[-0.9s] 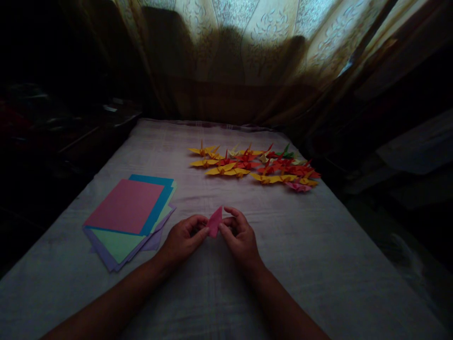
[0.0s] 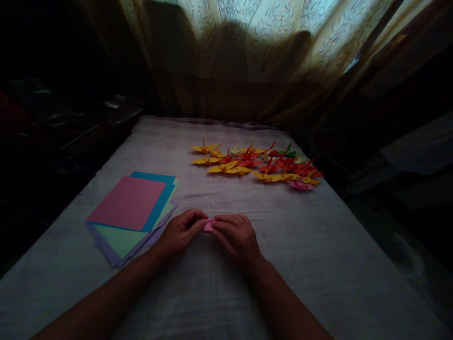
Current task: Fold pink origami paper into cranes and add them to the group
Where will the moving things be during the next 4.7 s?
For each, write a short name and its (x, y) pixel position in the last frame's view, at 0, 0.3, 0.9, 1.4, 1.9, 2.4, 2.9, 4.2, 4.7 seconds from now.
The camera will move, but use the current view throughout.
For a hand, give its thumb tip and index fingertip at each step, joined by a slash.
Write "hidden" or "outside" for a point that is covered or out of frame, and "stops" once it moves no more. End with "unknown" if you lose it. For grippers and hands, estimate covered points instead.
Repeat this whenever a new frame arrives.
pink origami crane: (209, 227) (209, 225) (208, 224) (212, 226) (213, 228) (214, 229) (215, 230) (216, 215) (219, 215)
left hand: (206, 222)/(206, 222) (208, 231)/(210, 221) (205, 227)/(206, 217) (207, 234)/(214, 218) (208, 231)/(210, 227) (208, 234)/(213, 227) (212, 228)/(215, 226) (211, 237)/(218, 218) (213, 240)/(219, 220)
right hand: (216, 230)/(211, 226) (217, 230)/(212, 225) (215, 228)/(210, 224) (222, 229)/(216, 228) (220, 228)/(218, 229) (220, 227)/(216, 228) (219, 225)/(215, 227) (213, 229)/(215, 209) (218, 231)/(221, 211)

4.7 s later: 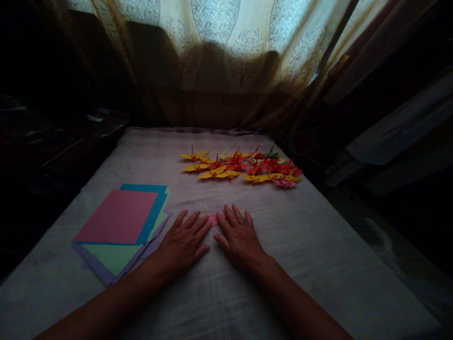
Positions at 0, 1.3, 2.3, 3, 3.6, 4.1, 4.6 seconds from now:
left hand: (210, 245)/(213, 224) (211, 225)/(212, 226) (208, 225)/(211, 227) (208, 220)/(205, 225) (207, 218)/(204, 222) (205, 217)/(205, 216) (204, 217)/(205, 212)
right hand: (213, 235)/(215, 215) (224, 216)/(222, 218) (215, 229)/(212, 226) (215, 218)/(217, 224) (213, 216)/(216, 222) (212, 216)/(214, 219) (212, 215)/(214, 214)

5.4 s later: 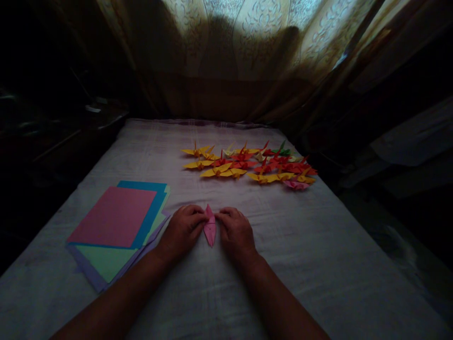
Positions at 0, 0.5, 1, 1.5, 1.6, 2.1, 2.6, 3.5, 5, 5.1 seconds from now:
left hand: (205, 221)/(210, 220) (210, 227)/(210, 222) (205, 220)/(207, 218) (210, 222)/(208, 220) (209, 223)/(210, 216) (207, 232)/(214, 226) (209, 231)/(215, 224) (214, 230)/(214, 225) (209, 221)/(206, 222) (209, 221)/(205, 222)
right hand: (223, 222)/(213, 217) (220, 222)/(209, 216) (218, 223)/(209, 211) (218, 219)/(222, 201) (220, 218)/(222, 201) (221, 221)/(217, 222) (221, 233)/(212, 223) (216, 236)/(211, 223) (219, 221)/(219, 225) (219, 221)/(219, 225)

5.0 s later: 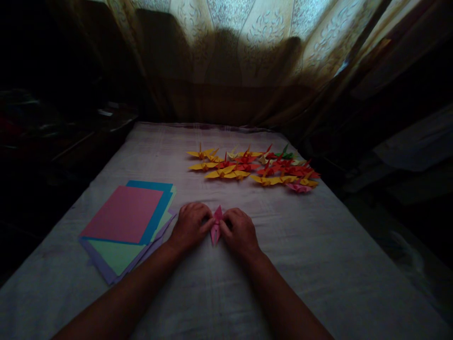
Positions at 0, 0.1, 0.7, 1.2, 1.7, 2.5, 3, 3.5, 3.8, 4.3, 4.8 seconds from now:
pink origami crane: (217, 225) (217, 225) (216, 224) (217, 224) (217, 224) (217, 232) (216, 239) stops
left hand: (214, 220)/(210, 222) (213, 220)/(210, 222) (214, 221)/(214, 219) (213, 220)/(213, 217) (213, 224)/(213, 222) (215, 238)/(212, 217) (215, 240)/(218, 231) (214, 238)/(218, 232) (215, 234)/(218, 232) (212, 234)/(214, 232) (215, 236)/(217, 237)
right hand: (223, 221)/(223, 225) (223, 221)/(223, 225) (219, 221)/(220, 221) (224, 221)/(221, 217) (226, 224)/(219, 215) (224, 235)/(218, 234) stops

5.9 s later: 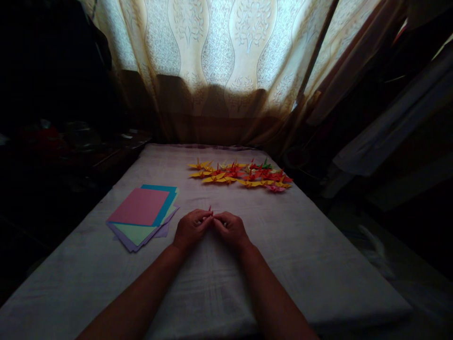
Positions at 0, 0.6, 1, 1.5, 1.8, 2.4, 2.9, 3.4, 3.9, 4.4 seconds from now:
pink origami crane: (211, 214) (213, 216) (214, 216) (214, 216) (213, 214) (209, 228) (206, 225) stops
left hand: (212, 218)/(213, 216) (212, 220)/(216, 217) (213, 220)/(217, 219) (213, 220)/(217, 219) (208, 216)/(208, 204) (212, 221)/(212, 224) (212, 220)/(211, 222) (211, 218)/(210, 221) stops

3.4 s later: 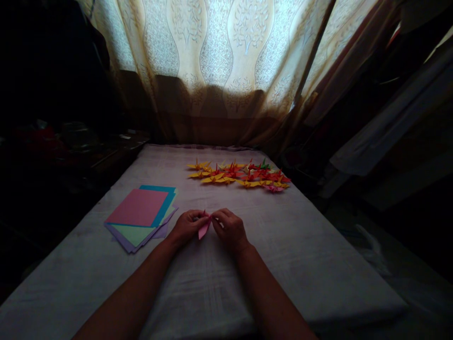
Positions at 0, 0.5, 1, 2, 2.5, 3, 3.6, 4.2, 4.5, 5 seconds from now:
pink origami crane: (205, 225) (205, 226) (205, 226) (204, 226) (204, 227) (201, 227) (205, 229) (211, 221) (211, 219) (214, 213)

